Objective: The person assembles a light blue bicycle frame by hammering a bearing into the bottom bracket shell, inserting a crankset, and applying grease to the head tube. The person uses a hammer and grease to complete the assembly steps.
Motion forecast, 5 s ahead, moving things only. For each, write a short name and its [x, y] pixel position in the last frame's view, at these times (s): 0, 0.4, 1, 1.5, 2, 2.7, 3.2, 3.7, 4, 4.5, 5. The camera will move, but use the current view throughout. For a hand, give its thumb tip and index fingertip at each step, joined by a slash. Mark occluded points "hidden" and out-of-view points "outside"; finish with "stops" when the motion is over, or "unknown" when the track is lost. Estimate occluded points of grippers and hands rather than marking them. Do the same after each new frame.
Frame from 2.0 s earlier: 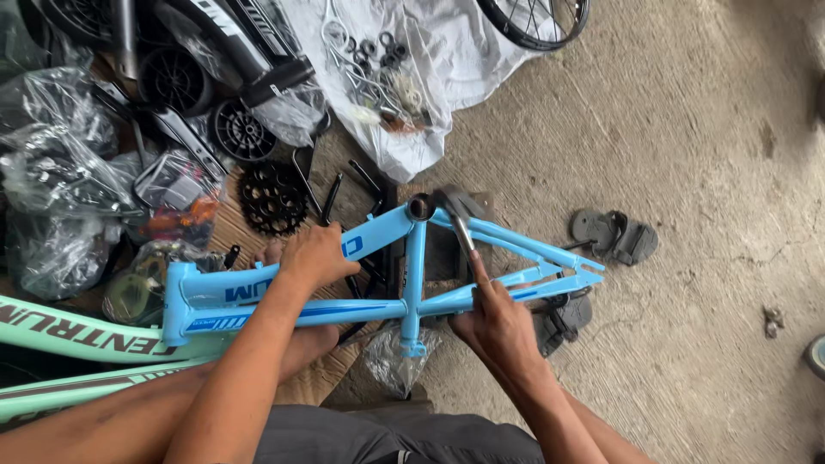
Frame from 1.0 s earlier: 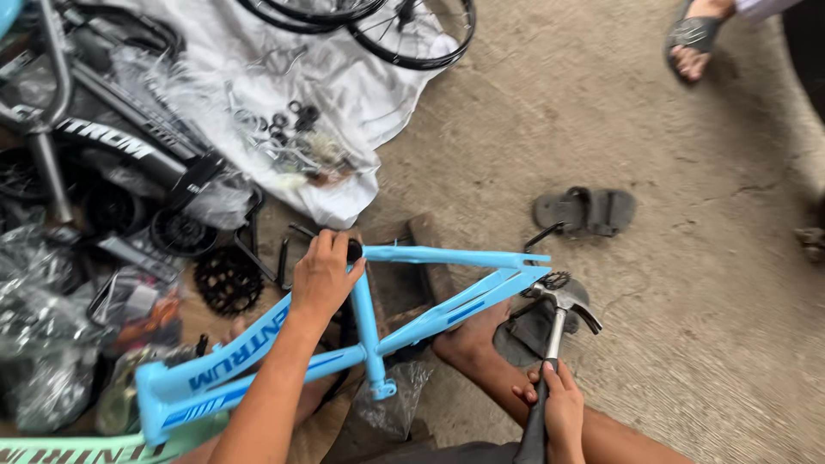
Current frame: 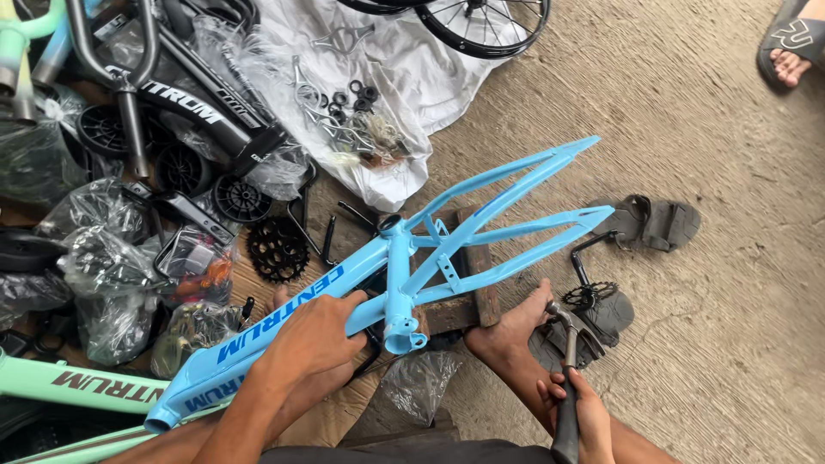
light blue bicycle frame: [384, 277] [386, 285] [411, 319] [440, 386] [414, 408] [431, 396] [454, 301] [377, 272] [380, 263] [375, 252] [372, 239]
claw hammer: [569, 367] [566, 360] [554, 345] [529, 343] stops
left hand: [359, 337]/[364, 299] [364, 340]/[370, 302] [370, 369]/[374, 355] [376, 423]/[378, 407] [393, 413]/[395, 398] [401, 425]/[406, 410] [382, 334]/[382, 294] [347, 253]/[341, 236] [347, 250]/[339, 236] [338, 246]/[335, 232] [387, 175]/[378, 127]
right hand: [572, 370]/[566, 373] [571, 366]/[560, 372] [525, 326]/[492, 322] [460, 290]/[377, 313] [544, 285]/[467, 284] [423, 317]/[363, 352] [486, 304]/[450, 287] [387, 338]/[380, 321] [378, 325]/[372, 317] [401, 352]/[399, 329] [409, 350]/[403, 342]

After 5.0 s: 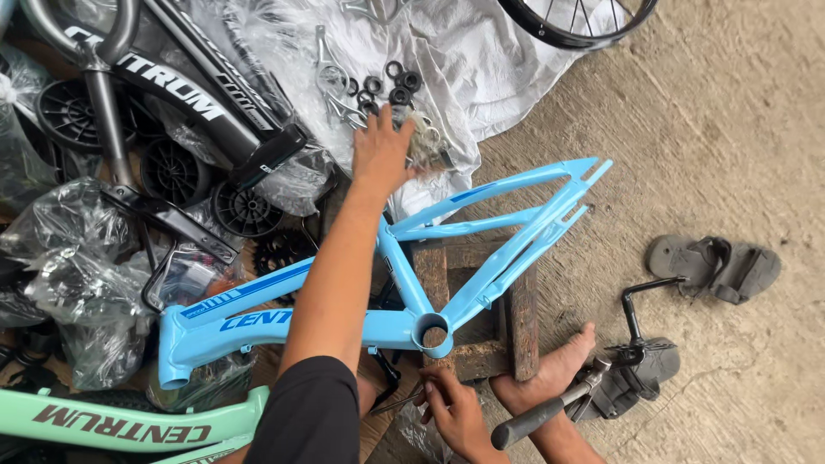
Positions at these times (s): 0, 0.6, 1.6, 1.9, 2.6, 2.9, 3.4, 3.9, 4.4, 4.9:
small clear plastic parts bag with brown stain: [427, 146] [397, 139] [392, 145] [395, 149] [387, 148] [387, 156] [413, 117] [441, 157] [430, 184] [448, 203]
left hand: [418, 176]/[414, 117] [378, 164]/[384, 137] [392, 192]/[395, 183] [395, 176]/[395, 167] [355, 122]/[351, 119] [383, 145]/[361, 129] [408, 118]/[388, 109] [436, 191]/[426, 183] [435, 197]/[431, 179] [446, 216]/[441, 185]
right hand: [428, 387]/[420, 374] [427, 382]/[415, 379] [427, 378]/[415, 378] [428, 378]/[416, 376] [430, 379]/[417, 379] [430, 380]/[418, 378] [431, 378]/[418, 376] [430, 375]/[416, 374] [422, 387]/[416, 370] [419, 438]/[406, 410]

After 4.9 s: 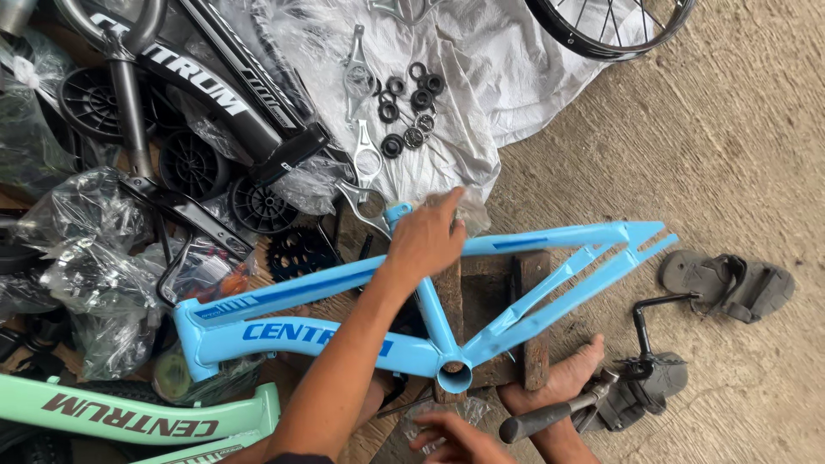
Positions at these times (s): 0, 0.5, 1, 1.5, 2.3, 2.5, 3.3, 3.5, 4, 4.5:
light blue bicycle frame: [425, 299] [425, 299] [425, 299] [425, 299] [425, 299] [425, 299] [425, 299] [425, 299] [418, 311] [419, 319]
small clear plastic parts bag with brown stain: [464, 211] [488, 157] [465, 142] [456, 146] [446, 98] [449, 121] [407, 74] [401, 80] stops
black bearing cup ring: hidden hidden hidden hidden [454, 170] [454, 170] [449, 175] [451, 173] [492, 262] [455, 375]
left hand: [461, 224]/[457, 193] [478, 152]/[490, 121] [430, 97]/[443, 88] [456, 163]/[443, 149] [418, 107]/[413, 99] [440, 96]/[432, 87] [413, 64]/[370, 31] [394, 107]/[370, 79] [421, 296]/[420, 279] [447, 379]/[447, 338]
right hand: [425, 445]/[412, 415] [543, 122]/[540, 109] [494, 109]/[494, 137] [478, 118]/[492, 110] [473, 95]/[476, 106] [464, 95]/[473, 94] [440, 200]/[454, 184] [455, 174]/[458, 178] [495, 287]/[498, 266] [460, 380]/[465, 349]

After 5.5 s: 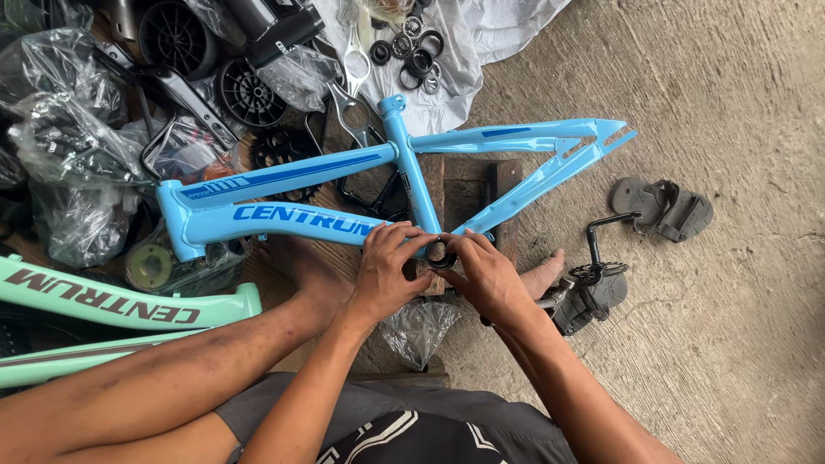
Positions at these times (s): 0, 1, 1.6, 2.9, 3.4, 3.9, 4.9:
claw hammer: [548, 300] [546, 308] [595, 337] [464, 278] [473, 343] [486, 315] [480, 263]
left hand: [431, 275]/[432, 237] [450, 280]/[442, 236] [450, 277]/[439, 235] [388, 257]/[385, 213] [382, 252]/[386, 213] [376, 246]/[374, 217] [371, 229]/[371, 219]
right hand: [442, 274]/[450, 246] [533, 303]/[534, 309] [579, 380]/[601, 349] [505, 326]/[481, 285] [496, 377]/[502, 360] [518, 342]/[526, 329] [511, 289]/[526, 276]

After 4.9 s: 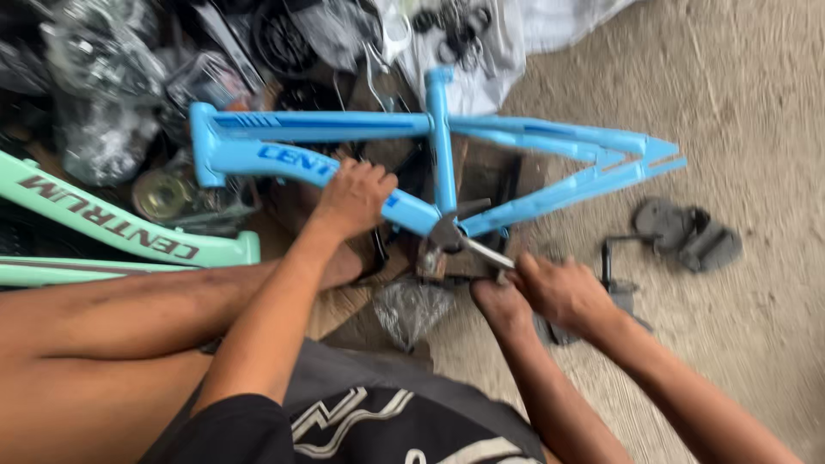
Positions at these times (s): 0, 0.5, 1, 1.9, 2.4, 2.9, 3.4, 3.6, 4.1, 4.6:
light blue bicycle frame: [438, 165] [440, 170] [440, 165] [405, 144] [354, 144] [393, 159] [405, 166] [405, 166] [410, 165] [412, 165]
claw hammer: [487, 254] [508, 289] [559, 275] [569, 318] [547, 323] [527, 309] [540, 268] [529, 276] [510, 261] [511, 244]
black bearing cup ring: [453, 237] [453, 237] [453, 237] [446, 187] [412, 142] [439, 216] [452, 217] [454, 219] stops
left hand: [385, 200]/[386, 190] [386, 202]/[385, 192] [386, 203]/[390, 185] [365, 206]/[368, 171] [318, 199]/[331, 148] [362, 219]/[360, 195] [452, 232]/[407, 201] [457, 240]/[411, 206] stops
right hand: [514, 286]/[532, 277] [529, 308]/[549, 302] [573, 310]/[587, 305] [569, 342]/[570, 358] [540, 350]/[528, 353] [514, 343]/[535, 307] [538, 314]/[552, 276] [523, 309]/[532, 270] [525, 300]/[522, 256] [512, 293]/[525, 244]

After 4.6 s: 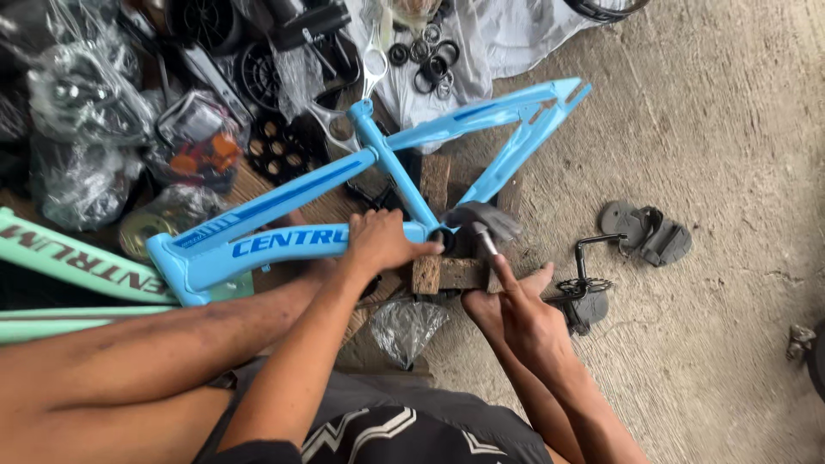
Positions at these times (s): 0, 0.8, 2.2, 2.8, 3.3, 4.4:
claw hammer: [494, 255] [522, 264] [500, 312] [514, 315] [518, 307] [504, 300]
left hand: [442, 252]/[396, 228] [439, 243]/[399, 221] [438, 229]/[437, 222] stops
right hand: [499, 301]/[507, 253] [524, 308]/[532, 265] [492, 343]/[509, 302] [507, 343]/[521, 303] stops

